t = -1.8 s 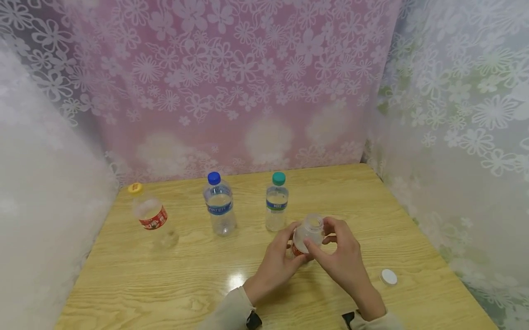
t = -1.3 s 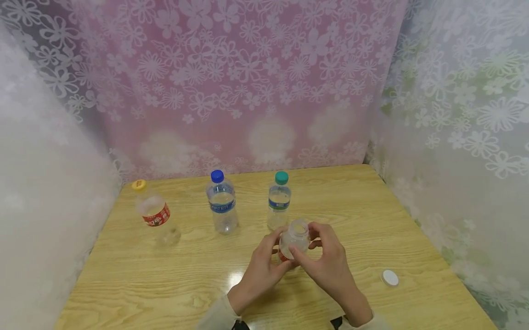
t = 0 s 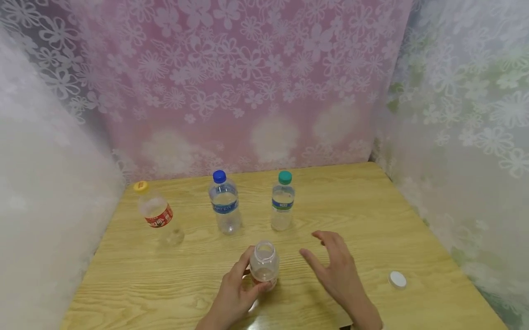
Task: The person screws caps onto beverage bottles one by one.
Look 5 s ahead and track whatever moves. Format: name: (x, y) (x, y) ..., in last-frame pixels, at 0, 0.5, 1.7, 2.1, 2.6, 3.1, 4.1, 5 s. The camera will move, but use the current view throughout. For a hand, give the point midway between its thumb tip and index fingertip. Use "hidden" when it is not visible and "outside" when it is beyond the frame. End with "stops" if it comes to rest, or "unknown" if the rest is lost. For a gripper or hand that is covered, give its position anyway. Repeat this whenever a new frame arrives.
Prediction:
white bottle cap: (398, 280) hidden (394, 273) (386, 264) (334, 239) (281, 234) (261, 249) (261, 249)
right hand: (312, 245) (391, 263) (399, 275) (390, 263) (339, 243) (290, 237) (271, 253) (269, 246)

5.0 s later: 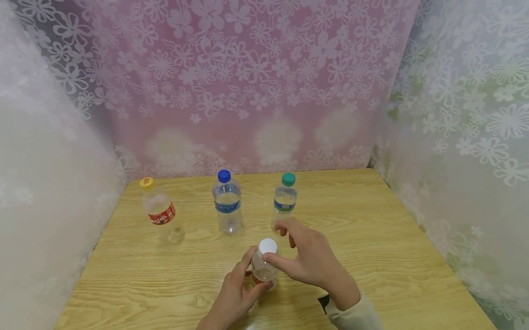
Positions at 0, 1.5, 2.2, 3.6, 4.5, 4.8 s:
small clear bottle with red and white label: (264, 265) (264, 265) (263, 265) (285, 257) (335, 219) (340, 213)
white bottle cap: (268, 247) (268, 248) (266, 246) (290, 237) (343, 202) (348, 196)
left hand: (271, 263) (272, 263) (271, 262) (293, 253) (341, 218) (345, 212)
right hand: (273, 245) (273, 249) (273, 251) (296, 241) (348, 206) (353, 199)

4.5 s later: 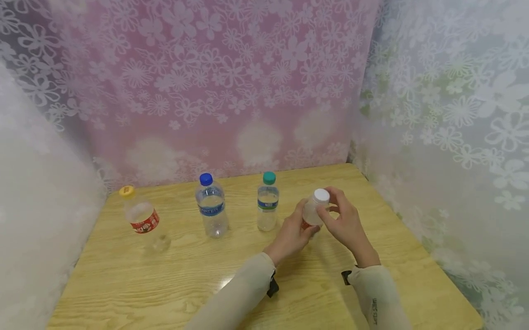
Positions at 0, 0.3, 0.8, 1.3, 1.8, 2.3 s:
left hand: (321, 212) (325, 206) (324, 205) (319, 208) (302, 217) (295, 222)
right hand: (326, 199) (330, 192) (330, 191) (330, 191) (328, 189) (328, 186)

